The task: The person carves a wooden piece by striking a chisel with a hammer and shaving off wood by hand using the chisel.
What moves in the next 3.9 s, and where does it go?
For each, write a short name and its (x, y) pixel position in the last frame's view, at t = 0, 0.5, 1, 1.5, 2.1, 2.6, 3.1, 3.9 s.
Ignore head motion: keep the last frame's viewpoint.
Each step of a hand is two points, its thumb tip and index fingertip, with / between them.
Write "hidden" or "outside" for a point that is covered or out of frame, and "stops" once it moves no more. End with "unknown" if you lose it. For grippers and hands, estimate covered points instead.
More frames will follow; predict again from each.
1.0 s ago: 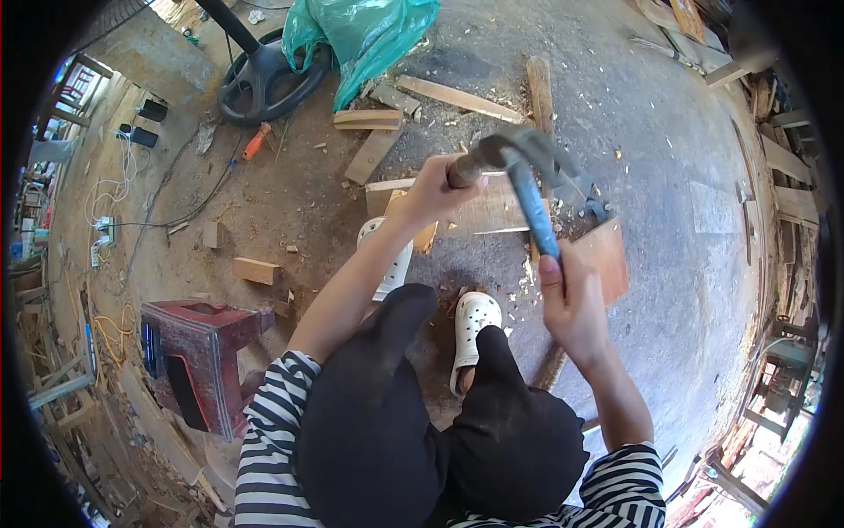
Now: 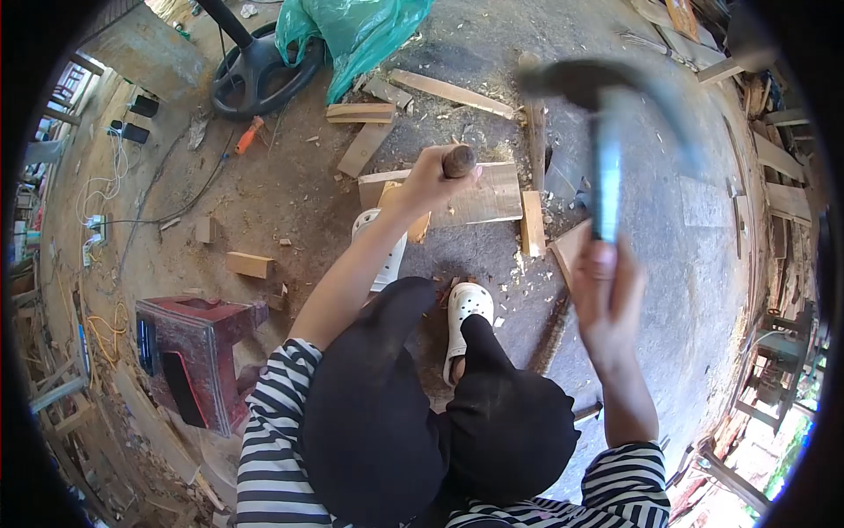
claw hammer with blue handle: (607, 165) (632, 149) (647, 161) (534, 194) (529, 183) (553, 175) (556, 155) (522, 181)
right hand: (592, 240)/(582, 255) (591, 241)/(586, 258) (580, 225)/(570, 230) (523, 249)/(534, 254) (532, 244)/(537, 254) (552, 231)/(549, 242) (550, 221)/(555, 239) (522, 233)/(528, 249)

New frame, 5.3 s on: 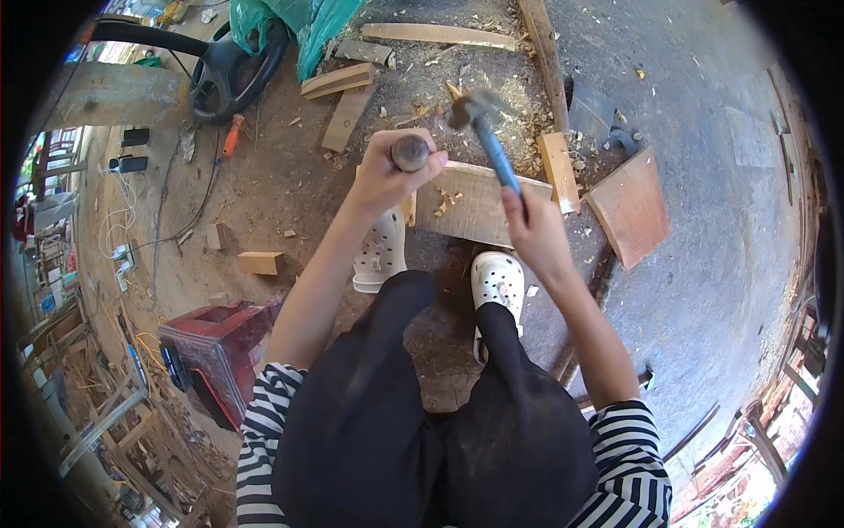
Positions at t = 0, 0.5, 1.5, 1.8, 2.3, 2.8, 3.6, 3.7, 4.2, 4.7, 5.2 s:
claw hammer with blue handle: (493, 150) (514, 169) (523, 155) (466, 182) (446, 176) (424, 178) (510, 191) stops
wood-handled chisel: (410, 156) (416, 153) (408, 147) (398, 150) (386, 151) (361, 158) (357, 182) (358, 181) (364, 174) (393, 197) (473, 268)
left hand: (442, 161)/(431, 168) (446, 159)/(429, 167) (438, 155)/(425, 166) (432, 150)/(420, 163) (421, 150)/(415, 150) (402, 149)/(396, 159) (384, 171)/(375, 184) (383, 170)/(375, 184) (392, 156)/(387, 176) (430, 179)/(415, 193) (487, 273)/(480, 268)
right hand: (504, 191)/(514, 213) (531, 258)/(543, 262) (528, 272)/(542, 277) (488, 257)/(509, 265) (472, 248)/(489, 253) (452, 252)/(471, 257) (516, 225)/(527, 226) (514, 224)/(525, 225) (515, 228)/(522, 234) stops

